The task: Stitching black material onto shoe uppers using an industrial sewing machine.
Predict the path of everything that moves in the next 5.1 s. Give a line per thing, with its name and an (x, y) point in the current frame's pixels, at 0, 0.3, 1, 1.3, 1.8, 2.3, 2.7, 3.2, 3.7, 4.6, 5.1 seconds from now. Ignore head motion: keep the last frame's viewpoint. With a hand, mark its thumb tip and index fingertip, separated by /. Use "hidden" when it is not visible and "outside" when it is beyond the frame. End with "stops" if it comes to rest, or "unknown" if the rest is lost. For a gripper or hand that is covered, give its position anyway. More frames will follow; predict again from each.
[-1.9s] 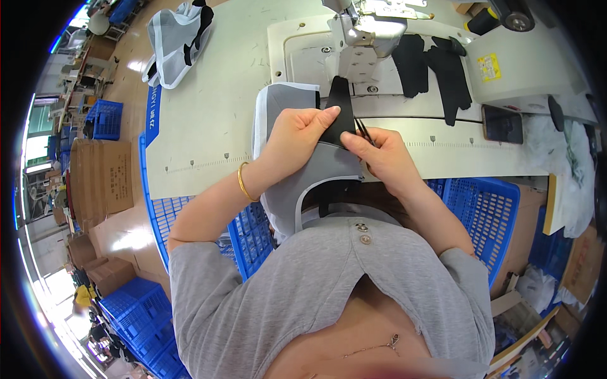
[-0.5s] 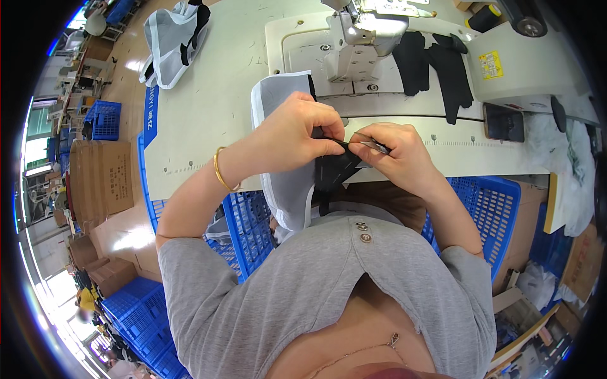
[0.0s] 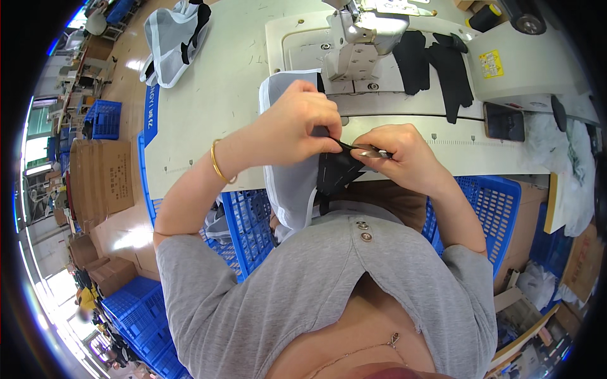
gray mesh shoe upper with white trim and black lining: (299, 166) (311, 152) (291, 142) (269, 84) (270, 65) (288, 33) (258, 28) (259, 24) (250, 23) (243, 14) (234, 14)
metal thread snips: (376, 153) (383, 154) (385, 139) (393, 77) (408, 61) (393, 56) (392, 68) (394, 73) (387, 75) (370, 56) (368, 58)
left hand: (333, 148)/(330, 139) (322, 135)/(320, 113) (317, 105)/(311, 100) (323, 24)/(325, 26) (324, 13)/(323, 10) (255, 23)/(254, 10) (332, 83)/(347, 52) (330, 66)/(353, 41) (327, 68)/(346, 42) (337, 55)/(358, 27) (339, 55)/(352, 33)
right hand: (359, 157)/(359, 149) (372, 162)/(367, 148) (358, 135)/(356, 127) (356, 72)/(349, 79) (369, 55)/(362, 62) (363, 49)/(352, 58) (363, 60)/(350, 56) (359, 66)/(349, 56) (352, 73)/(342, 60) (344, 55)/(331, 52) (340, 61)/(327, 56)

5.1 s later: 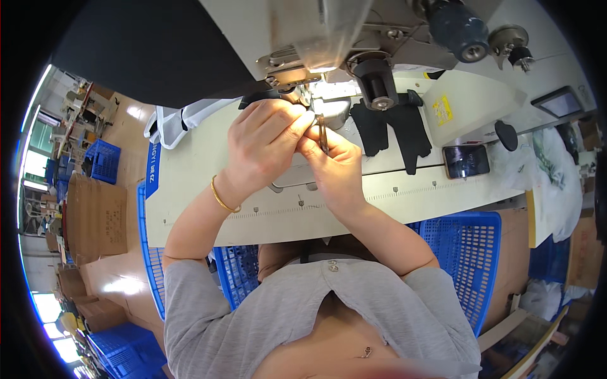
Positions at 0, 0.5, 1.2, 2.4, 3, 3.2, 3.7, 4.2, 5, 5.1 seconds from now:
gray mesh shoe upper with white trim and black lining: (223, 104) (272, 98) (271, 95) (265, 211) (288, 231) (288, 231) (292, 229) (309, 224) (297, 222) (297, 223)
metal thread snips: (322, 134) (326, 130) (322, 132) (298, 196) (318, 187) (313, 190) (329, 190) (324, 166) (320, 197) (318, 198)
left hand: (299, 135)/(306, 118) (293, 134)/(304, 114) (290, 132)/(299, 112) (256, 169)/(250, 179) (294, 180)/(295, 187) (295, 179)/(297, 188) (297, 176)/(299, 187) (304, 191)/(304, 185) (293, 178)/(294, 179) (294, 179)/(295, 179)
right hand: (301, 140)/(292, 135) (301, 137)/(290, 120) (298, 141)/(288, 117) (281, 197)/(284, 179) (314, 198)/(320, 181) (312, 199)/(316, 183) (319, 192)/(318, 187) (320, 180)/(319, 176) (315, 205)/(324, 194) (314, 206)/(323, 194)

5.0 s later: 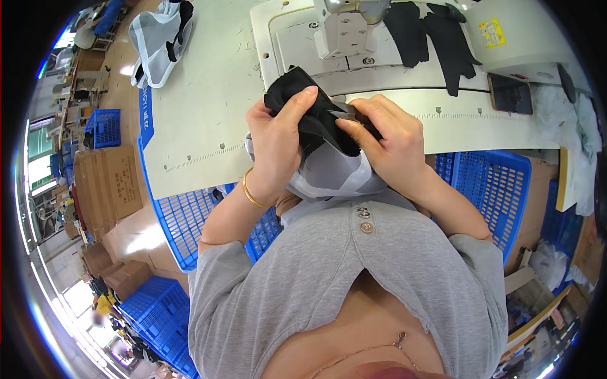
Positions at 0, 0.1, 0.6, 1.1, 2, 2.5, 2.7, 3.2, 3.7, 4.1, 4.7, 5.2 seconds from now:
gray mesh shoe upper with white trim and black lining: (321, 147) (320, 147) (321, 151) (332, 141) (338, 134) (346, 135) (346, 135) (317, 115) (322, 119) (156, 200) (204, 210) (204, 210)
metal thread snips: (349, 114) (347, 114) (345, 116) (379, 84) (340, 75) (338, 75) (342, 77) (341, 104) (333, 102) (382, 105) (350, 123) (364, 131)
gray mesh shoe upper with white trim and black lining: (158, 43) (158, 43) (158, 43) (158, 43) (158, 43) (158, 43) (158, 43) (158, 43) (158, 43) (158, 43) (158, 43) (193, 34)
left hand: (312, 89)/(314, 90) (314, 90)/(316, 91) (318, 95)/(320, 96) (331, 99)/(332, 99) (312, 83)/(315, 73) (324, 92)/(331, 82) (326, 91)/(333, 82) (285, 79)/(288, 70) (293, 85)/(295, 74) (131, 209)/(130, 209) (127, 99)/(107, 106) (185, 52)/(169, 52)
right hand: (343, 124)/(355, 109) (342, 124)/(353, 110) (341, 127)/(350, 113) (352, 95)/(360, 89) (336, 89)/(349, 67) (333, 89)/(349, 68) (339, 85)/(353, 69) (335, 119)/(344, 102) (333, 118)/(339, 101) (381, 94)/(363, 87) (327, 124)/(326, 117) (344, 130)/(345, 125)

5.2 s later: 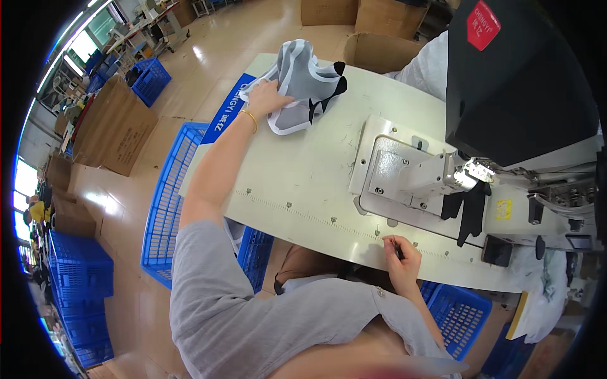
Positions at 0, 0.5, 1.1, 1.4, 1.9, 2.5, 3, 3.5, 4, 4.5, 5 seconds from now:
metal thread snips: (398, 250) (408, 212) (439, 232) (423, 239) (394, 250) (407, 249) (473, 203) (435, 231) (433, 227) (433, 237) (430, 238)
gray mesh shoe upper with white trim and black lining: (302, 87) (374, 198) (387, 228) (399, 233) (399, 252) (408, 258) (430, 252) (442, 262) (442, 261) (445, 251) (448, 258)
long black fabric piece: (472, 213) (472, 213) (472, 213) (472, 213) (472, 213) (472, 213) (466, 216) (424, 251) (423, 254) hidden hidden
left hand: (289, 98)/(275, 85) (327, 193)/(323, 189) (344, 217)/(351, 207) (357, 228)/(345, 203) (347, 212)/(359, 211) (399, 213)/(388, 209) (391, 188)/(388, 200) (403, 204)/(409, 208) (403, 210)/(410, 212) (400, 205)/(401, 202) (401, 204)/(404, 206)
right hand: (386, 244)/(387, 241) (394, 203)/(393, 198) (417, 217)/(440, 205) (411, 220)/(415, 211) (379, 249)/(383, 239) (396, 243)/(397, 238) (471, 206)/(476, 203) (422, 230)/(419, 232) (420, 225)/(417, 228) (421, 238)/(426, 233) (417, 232)/(417, 233)

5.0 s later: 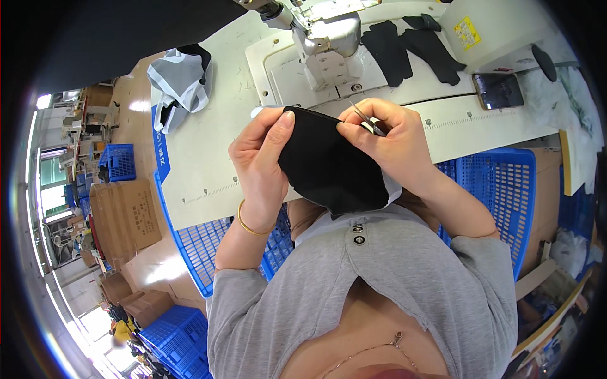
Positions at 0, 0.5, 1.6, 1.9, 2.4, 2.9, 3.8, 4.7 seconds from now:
metal thread snips: (370, 123) (364, 115) (364, 65) (362, 65) (361, 70) (368, 88) (355, 54) (367, 45)
gray mesh shoe upper with white trim and black lining: (332, 163) (322, 154) (304, 114) (303, 115) (310, 130) (315, 128) (308, 111) (301, 95)
left hand: (288, 116)/(296, 114) (288, 91)/(294, 90) (292, 34)/(289, 25) (284, 44)/(269, 30) (308, 95)/(317, 68) (307, 95)/(316, 72) (289, 80)/(304, 45) (257, 57)/(236, 30)
right hand: (342, 128)/(349, 128) (337, 119)/(333, 113) (336, 71)/(333, 75) (335, 67)/(332, 71) (335, 73)/(331, 74) (344, 101)/(334, 84) (336, 73)/(321, 62) (341, 52)/(349, 65)

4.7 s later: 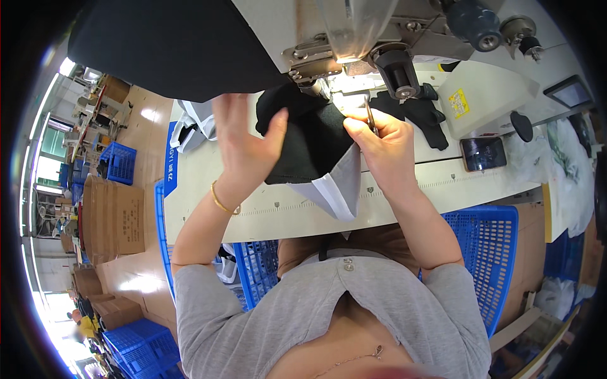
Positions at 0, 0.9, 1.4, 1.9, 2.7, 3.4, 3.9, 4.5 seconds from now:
metal thread snips: (371, 117) (348, 202) (348, 177) (386, 137) (391, 98) (408, 94) (344, 171) (350, 173)
gray mesh shoe upper with white trim and black lining: (313, 152) (285, 203) (314, 204) (316, 202) (316, 201) (308, 203) (310, 219) (313, 218)
long black fabric piece: hidden (313, 201) (352, 212) (341, 224) (340, 225) (341, 229) (356, 239) (360, 240)
short black fabric piece: (387, 106) (387, 106) (387, 106) (387, 106) (387, 106) (375, 133) (325, 211) (336, 209)
left hand: (284, 112)/(273, 86) (267, 176)/(280, 168) (303, 189)/(320, 176) (309, 175)/(307, 177) (310, 175)/(304, 178) (304, 174)/(301, 174) (310, 177)/(315, 176) (314, 183)/(318, 180)
right hand: (350, 121)/(354, 132) (343, 202)/(328, 184) (336, 182)/(334, 167) (366, 139)/(368, 137) (383, 106)/(386, 98) (391, 103)/(395, 97) (329, 181)/(332, 178) (334, 181)/(338, 177)

